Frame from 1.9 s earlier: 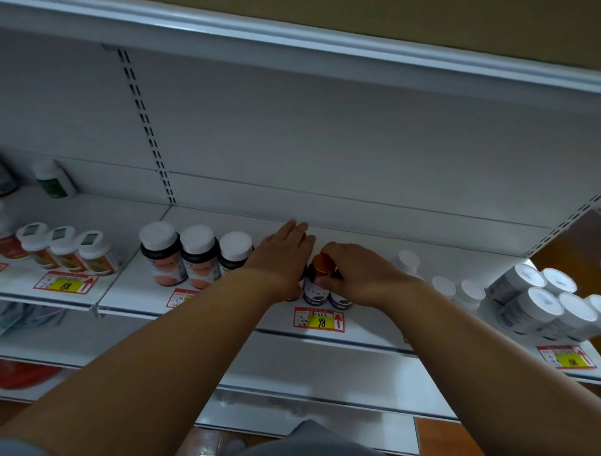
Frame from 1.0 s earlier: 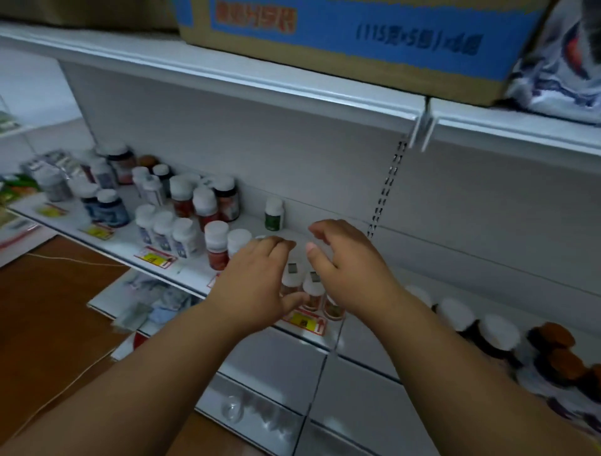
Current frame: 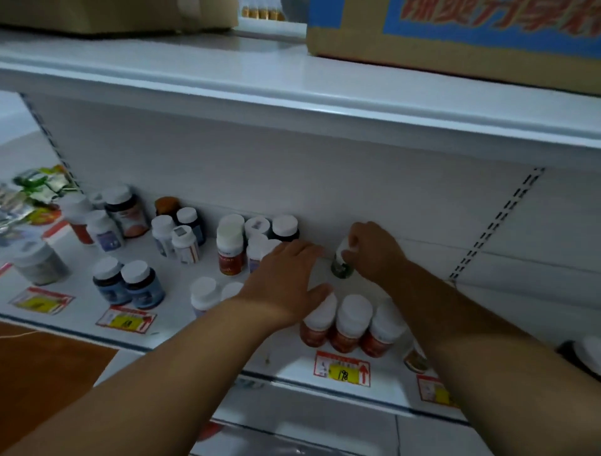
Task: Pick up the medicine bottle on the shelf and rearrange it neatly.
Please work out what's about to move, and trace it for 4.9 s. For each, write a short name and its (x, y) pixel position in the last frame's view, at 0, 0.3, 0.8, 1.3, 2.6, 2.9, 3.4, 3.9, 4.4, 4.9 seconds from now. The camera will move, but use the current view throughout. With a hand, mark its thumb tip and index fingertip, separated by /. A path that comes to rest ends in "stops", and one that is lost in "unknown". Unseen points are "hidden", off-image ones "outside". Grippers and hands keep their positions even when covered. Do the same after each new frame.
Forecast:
white bottle with green label: (343, 260) (405, 261) outside outside outside outside hidden hidden hidden hidden
white bottle with red label: (280, 267) (280, 267) (280, 267) (280, 267) (280, 267) (280, 267) (280, 267) (280, 267) (278, 273) (278, 254)
left hand: (333, 282)/(325, 243) (405, 283)/(401, 263) outside outside outside outside outside outside (289, 345)/(264, 312) (247, 282)/(240, 246)
right hand: (345, 252)/(354, 245) (426, 240)/(432, 232) outside outside outside outside outside outside (272, 268)/(268, 245) (269, 239)/(283, 222)

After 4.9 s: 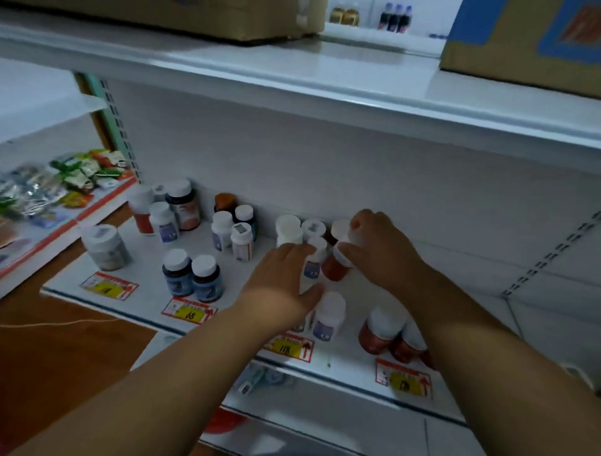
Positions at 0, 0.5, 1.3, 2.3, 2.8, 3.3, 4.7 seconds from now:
white bottle with red label: (339, 259) (407, 266) (382, 284) hidden hidden hidden hidden
small white bottle with purple label: (315, 258) (315, 258) (315, 258) (306, 263) (280, 271) stops
white bottle with red label: (289, 240) (289, 240) (289, 240) (289, 240) (289, 240) (284, 248) (434, 285)
left hand: (322, 285)/(313, 249) (397, 290)/(393, 259) (386, 328)/(388, 305) (271, 291)/(273, 278) (263, 299)/(266, 292) (266, 300)/(269, 286) (453, 342)/(423, 258)
right hand: (340, 244)/(353, 228) (431, 224)/(433, 230) (376, 281)/(381, 274) (307, 253)/(313, 238) (276, 267)/(271, 255) (283, 235)/(287, 235) (430, 286)/(434, 263)

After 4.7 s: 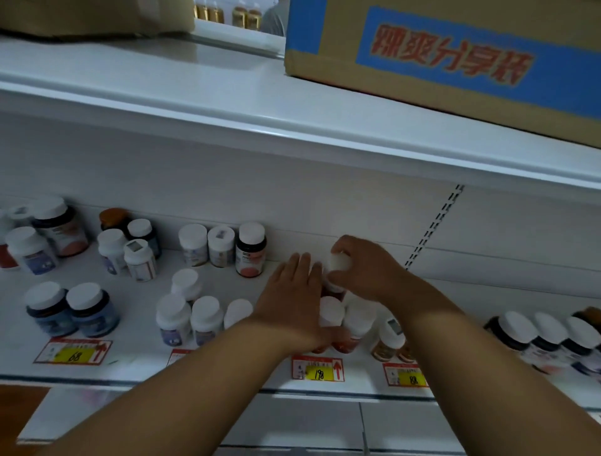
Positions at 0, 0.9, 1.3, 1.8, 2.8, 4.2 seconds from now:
white bottle with red label: (336, 274) (324, 285) stops
dark bottle with pink and white label: (251, 249) (251, 249) (243, 253) (244, 254) (555, 279) (488, 300)
left hand: (349, 324)/(320, 251) (315, 311)/(288, 243) (221, 282)/(202, 235) (249, 277)/(249, 250) (545, 355)/(552, 332) (378, 332)/(377, 310)
right hand: (329, 276)/(332, 254) (301, 248)/(298, 240) (240, 241)/(247, 225) (258, 205)/(267, 212) (569, 264)/(572, 246) (405, 291)/(402, 291)

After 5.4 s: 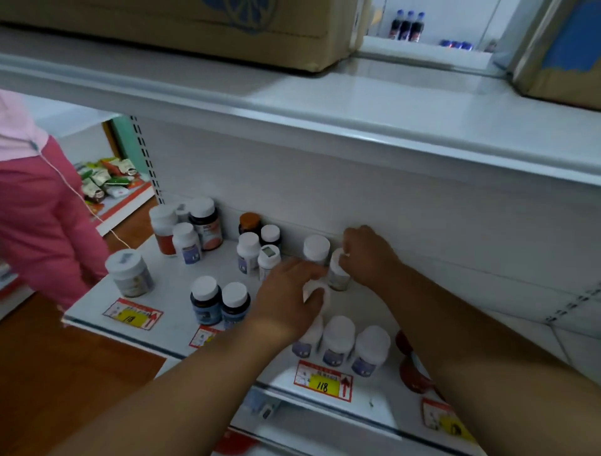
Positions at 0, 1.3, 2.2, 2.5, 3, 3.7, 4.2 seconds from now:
white jar with gold-trimmed label: (339, 270) outside (149, 288) (160, 278) stops
white jar with gold-trimmed label: (316, 251) (316, 251) (316, 251) (316, 251) (316, 251) (312, 256) (265, 246)
left hand: (319, 286)/(324, 269) outside (100, 284)/(101, 254) (132, 284)/(150, 247) (133, 284)/(149, 247) (195, 266)/(207, 244) (258, 262)/(255, 231)
right hand: (343, 253)/(349, 246) outside (129, 285)/(140, 270) (149, 278)/(155, 268) (140, 281)/(150, 269) (305, 250)/(317, 239) (261, 208)/(282, 221)

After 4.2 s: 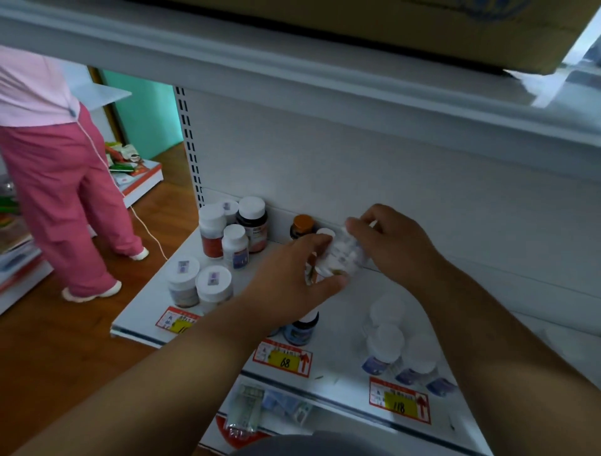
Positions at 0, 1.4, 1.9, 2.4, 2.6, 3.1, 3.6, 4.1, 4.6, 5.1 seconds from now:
white jar with gold-trimmed label: (340, 257) (200, 250) stops
small white bottle with orange label: (325, 270) (325, 270) (321, 271) (335, 264) (365, 280) (531, 397) outside outside outside hidden
left hand: (346, 279)/(334, 242) (179, 292)/(189, 267) (249, 272)/(256, 258) (332, 282)/(337, 262) (367, 306)/(358, 277) (487, 433)/(475, 363) outside outside outside (548, 411)/(549, 378)
right hand: (348, 218)/(362, 230) (193, 240)/(203, 230) (320, 260)/(335, 251) (355, 263)/(351, 242) (379, 262)/(380, 251) (565, 380)/(575, 368) outside outside outside (583, 363)/(579, 351)

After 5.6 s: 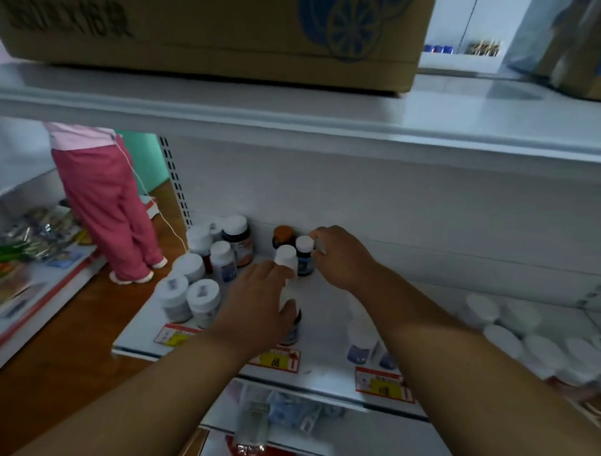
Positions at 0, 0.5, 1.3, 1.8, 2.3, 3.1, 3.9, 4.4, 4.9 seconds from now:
dark bottle with blue label and white cap: (304, 256) (311, 262) (308, 325) (310, 324) (310, 324) (310, 324) (310, 324) (310, 324) hidden
small white bottle with purple label: (286, 260) (286, 260) (286, 260) (284, 259) (327, 251) (396, 304) (389, 306) (384, 307) (384, 307)
dark bottle with orange cap: (284, 239) (284, 239) (284, 239) (284, 239) (284, 239) (284, 239) (281, 251) (308, 242) outside
left hand: (294, 302)/(291, 277) (295, 329)/(288, 294) (289, 334)/(283, 300) (289, 306)/(282, 275) (325, 269)/(315, 246) (411, 347)/(386, 279) (265, 271)/(262, 243) (312, 270)/(309, 244) outside
right hand: (316, 249)/(312, 240) (311, 254)/(316, 236) (303, 321)/(304, 296) (275, 257)/(288, 239) (331, 232)/(333, 218) (388, 302)/(392, 295) (281, 242)/(283, 234) (302, 185)/(339, 221) outside

